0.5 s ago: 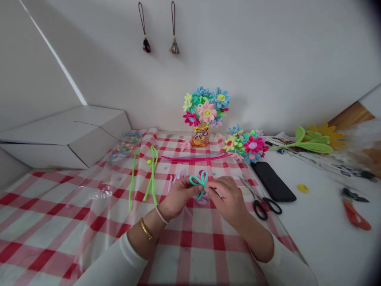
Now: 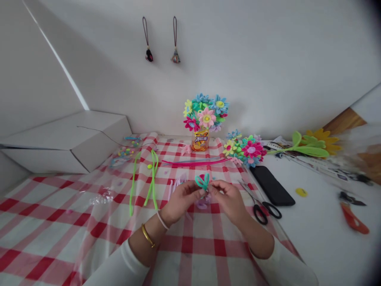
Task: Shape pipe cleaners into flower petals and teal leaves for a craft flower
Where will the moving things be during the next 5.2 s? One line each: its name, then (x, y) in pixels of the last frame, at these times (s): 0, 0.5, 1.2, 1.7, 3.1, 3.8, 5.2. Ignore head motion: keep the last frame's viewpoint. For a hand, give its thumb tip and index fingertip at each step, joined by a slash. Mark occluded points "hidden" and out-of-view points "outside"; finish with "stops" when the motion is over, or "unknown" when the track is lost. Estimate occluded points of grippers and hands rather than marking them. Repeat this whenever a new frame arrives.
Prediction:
teal looped pipe cleaner: (203, 184) (202, 184) (202, 185) (203, 186) (199, 198) (202, 210) (207, 183)
left hand: (203, 189)/(207, 186) (200, 186)/(199, 184) (196, 182)/(199, 184) (195, 181)/(198, 183) (196, 182)/(197, 185) (201, 192)/(200, 195) (202, 190)/(199, 188)
right hand: (210, 187)/(208, 187) (210, 185)/(209, 189) (206, 189)/(203, 186) (207, 189)/(203, 184) (203, 197)/(203, 197) (203, 209)/(200, 206) (209, 188)/(209, 187)

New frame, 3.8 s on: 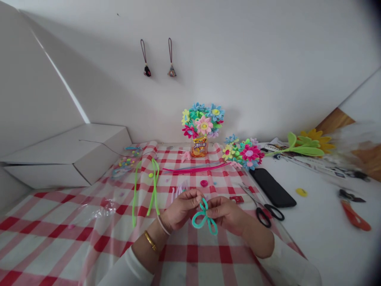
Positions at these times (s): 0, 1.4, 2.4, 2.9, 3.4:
teal looped pipe cleaner: (205, 216) (208, 189) (204, 192) (205, 193) (210, 206)
left hand: (203, 198)/(202, 201) (204, 196)/(200, 194) (198, 191)/(197, 191) (205, 199)/(204, 193) (206, 203)/(206, 202)
right hand: (206, 215)/(203, 213) (211, 193)/(211, 192) (211, 194)/(209, 193) (211, 195)/(209, 194) (216, 189)/(213, 191)

